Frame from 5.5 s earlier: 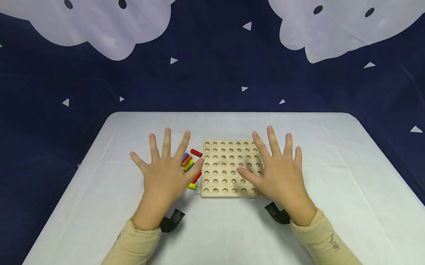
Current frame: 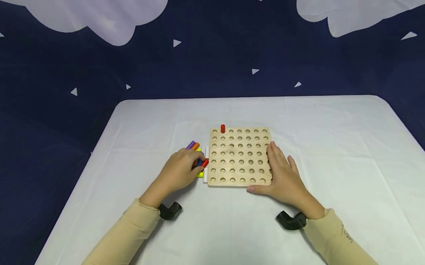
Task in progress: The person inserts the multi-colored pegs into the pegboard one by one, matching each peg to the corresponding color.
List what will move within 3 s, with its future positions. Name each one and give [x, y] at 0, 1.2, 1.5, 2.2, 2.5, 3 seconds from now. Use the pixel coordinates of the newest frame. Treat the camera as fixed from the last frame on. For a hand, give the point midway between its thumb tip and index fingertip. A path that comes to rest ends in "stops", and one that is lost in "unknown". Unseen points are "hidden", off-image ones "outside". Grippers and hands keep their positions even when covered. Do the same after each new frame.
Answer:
red peg: [205, 163] [200, 149] [203, 136] [214, 127] stops
left hand: [205, 165] [201, 151] [205, 136] [216, 127] [216, 127] [212, 129]

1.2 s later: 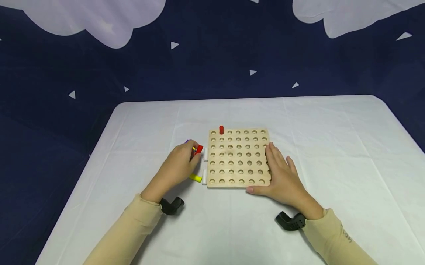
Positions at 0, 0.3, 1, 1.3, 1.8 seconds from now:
red peg: [199, 150] [202, 137] [213, 128] stops
left hand: [200, 152] [203, 137] [214, 128] [215, 128] [210, 130]

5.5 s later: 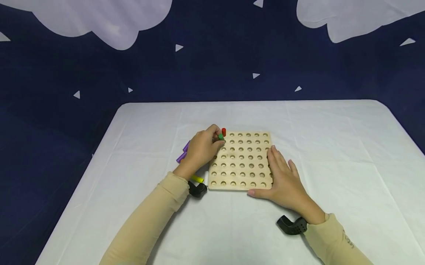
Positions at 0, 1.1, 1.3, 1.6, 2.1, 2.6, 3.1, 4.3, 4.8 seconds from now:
green peg: [184, 173] [184, 173] [184, 173] [184, 173] [184, 173] [185, 175] [183, 167] [214, 137] [215, 137]
left hand: [223, 139] [217, 137] [201, 138] [190, 155] [185, 176] [186, 176] [186, 169] [216, 139] [217, 140]

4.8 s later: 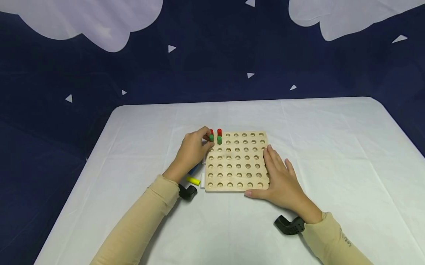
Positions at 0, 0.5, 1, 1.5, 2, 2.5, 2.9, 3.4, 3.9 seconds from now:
blue peg: [193, 167] [193, 167] [193, 167] [198, 164] [196, 155] [211, 143] [217, 143] [219, 146] [219, 148]
left hand: [213, 141] [202, 141] [195, 167] [199, 165] [199, 155] [213, 144] [220, 144] [222, 148] [207, 143]

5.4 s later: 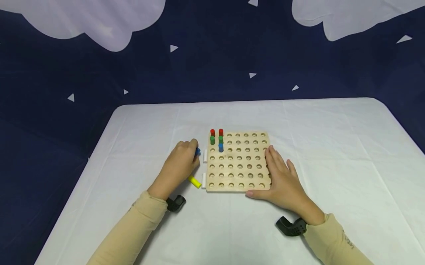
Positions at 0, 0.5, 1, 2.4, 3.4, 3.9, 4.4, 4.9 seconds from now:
blue peg: [198, 152] [205, 144] [212, 144] [212, 148] stops
purple peg: [184, 147] [184, 147] [184, 147] [184, 147] [188, 146] [204, 149] [220, 153] [221, 154]
left hand: [197, 152] [208, 146] [214, 145] [179, 145] [191, 146] [207, 151] [223, 155] [224, 157]

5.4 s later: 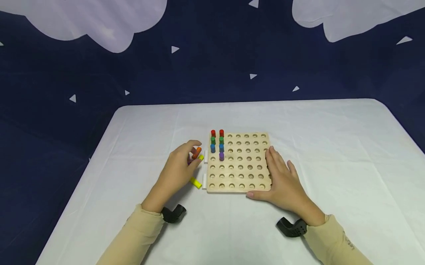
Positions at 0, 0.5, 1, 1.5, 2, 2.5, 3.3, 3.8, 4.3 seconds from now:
purple peg: [185, 158] [185, 157] [189, 158] [192, 155] [206, 153] [212, 154] stops
left hand: [202, 153] [190, 157] [194, 160] [196, 156] [209, 155] [215, 157] [205, 155] [198, 151] [199, 152]

